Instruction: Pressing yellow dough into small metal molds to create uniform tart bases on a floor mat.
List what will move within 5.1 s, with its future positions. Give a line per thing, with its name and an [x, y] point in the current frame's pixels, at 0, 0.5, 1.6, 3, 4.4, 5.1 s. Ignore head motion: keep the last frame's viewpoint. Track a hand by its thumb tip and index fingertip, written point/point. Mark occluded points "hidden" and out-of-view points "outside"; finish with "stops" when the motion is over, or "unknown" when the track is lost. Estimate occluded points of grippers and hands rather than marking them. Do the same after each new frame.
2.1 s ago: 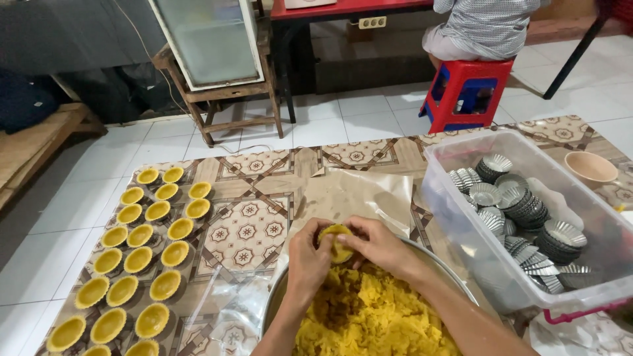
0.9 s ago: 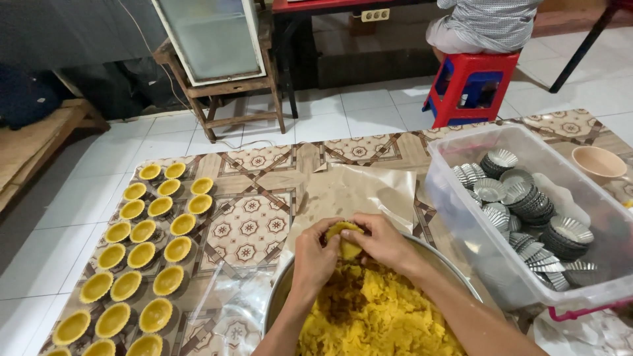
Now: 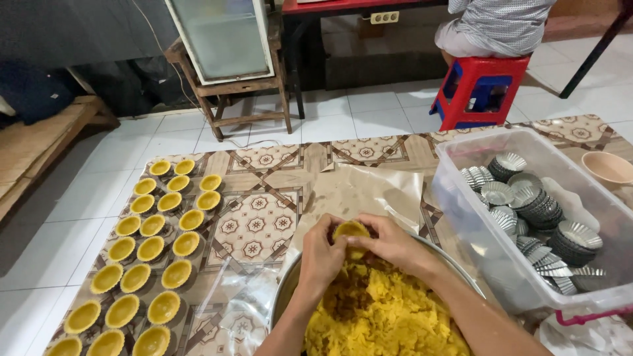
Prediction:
right hand: [350, 241]/[346, 235] [350, 234]/[351, 232] [350, 236]/[350, 234] [347, 227]/[348, 231] stops

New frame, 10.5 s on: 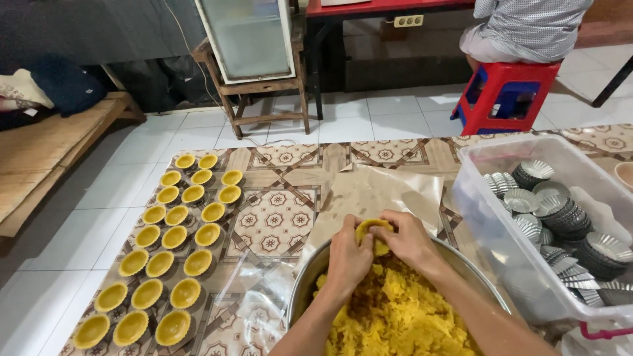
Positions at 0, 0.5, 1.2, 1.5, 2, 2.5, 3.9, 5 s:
fluted metal tart mold lined with yellow dough: [375, 237] [372, 237] [374, 236] [372, 234] [373, 236] [368, 232] [364, 228] [363, 226]
left hand: [368, 235]/[369, 230] [361, 233]/[364, 228] [365, 230]/[366, 230] [362, 226]/[363, 229] [364, 228]/[363, 227] [358, 225]/[363, 224] [357, 221]/[357, 223] [357, 222]/[362, 217]
right hand: [373, 230]/[373, 232] [371, 225]/[371, 230] [371, 224]/[374, 233] [369, 229]/[374, 233] [371, 225]/[373, 232] [369, 228]/[368, 230] [367, 226]/[363, 222] [369, 215]/[369, 215]

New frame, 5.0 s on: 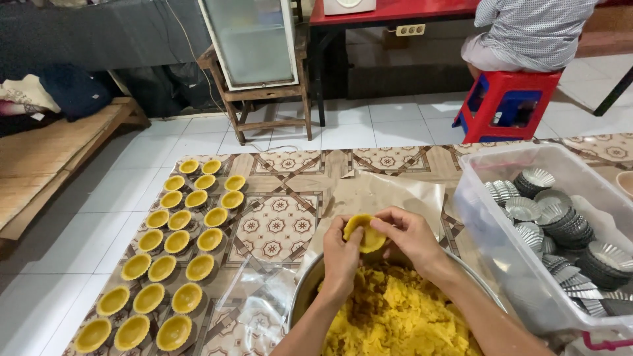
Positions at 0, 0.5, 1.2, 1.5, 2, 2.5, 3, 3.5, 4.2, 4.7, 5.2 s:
left hand: [358, 229]/[363, 224] [359, 233]/[355, 224] [360, 234]/[362, 225] [360, 234]/[357, 224] [358, 235]/[357, 220] [351, 217]/[359, 225] [346, 211]/[352, 221] [346, 213]/[356, 233] [344, 212]/[353, 231] [346, 217]/[361, 224] [334, 207]/[359, 226]
right hand: [370, 222]/[370, 222] [382, 237]/[370, 232] [366, 234]/[366, 236] [375, 222]/[372, 234] [373, 228]/[366, 226] [366, 227]/[361, 228] [373, 235]/[367, 247] [366, 228]/[367, 232] [368, 228]/[362, 232] [368, 233]/[366, 237] [366, 230]/[369, 237]

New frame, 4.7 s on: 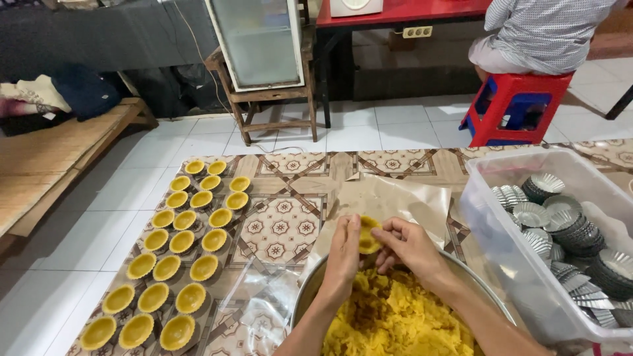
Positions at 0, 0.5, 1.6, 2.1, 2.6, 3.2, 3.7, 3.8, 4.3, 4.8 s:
fluted metal tart mold lined with yellow dough: [367, 235] [362, 240] [366, 249] [361, 247] [361, 233] [352, 242] [357, 247] [359, 247] [374, 244] [376, 247]
left hand: [353, 218]/[368, 225] [341, 208]/[365, 227] [360, 213]/[360, 238] [352, 212]/[361, 239] [344, 211]/[357, 228] [318, 212]/[350, 230] [327, 208]/[353, 232] [333, 208]/[355, 230] [368, 236]/[373, 228] [369, 239]/[371, 235]
right hand: [375, 234]/[373, 238] [373, 232]/[375, 238] [377, 231]/[378, 243] [381, 240]/[377, 260] [376, 228]/[371, 236] [362, 249]/[361, 229] [378, 231]/[372, 241] [379, 236]/[384, 261] [378, 232]/[377, 242] [373, 242]/[371, 241]

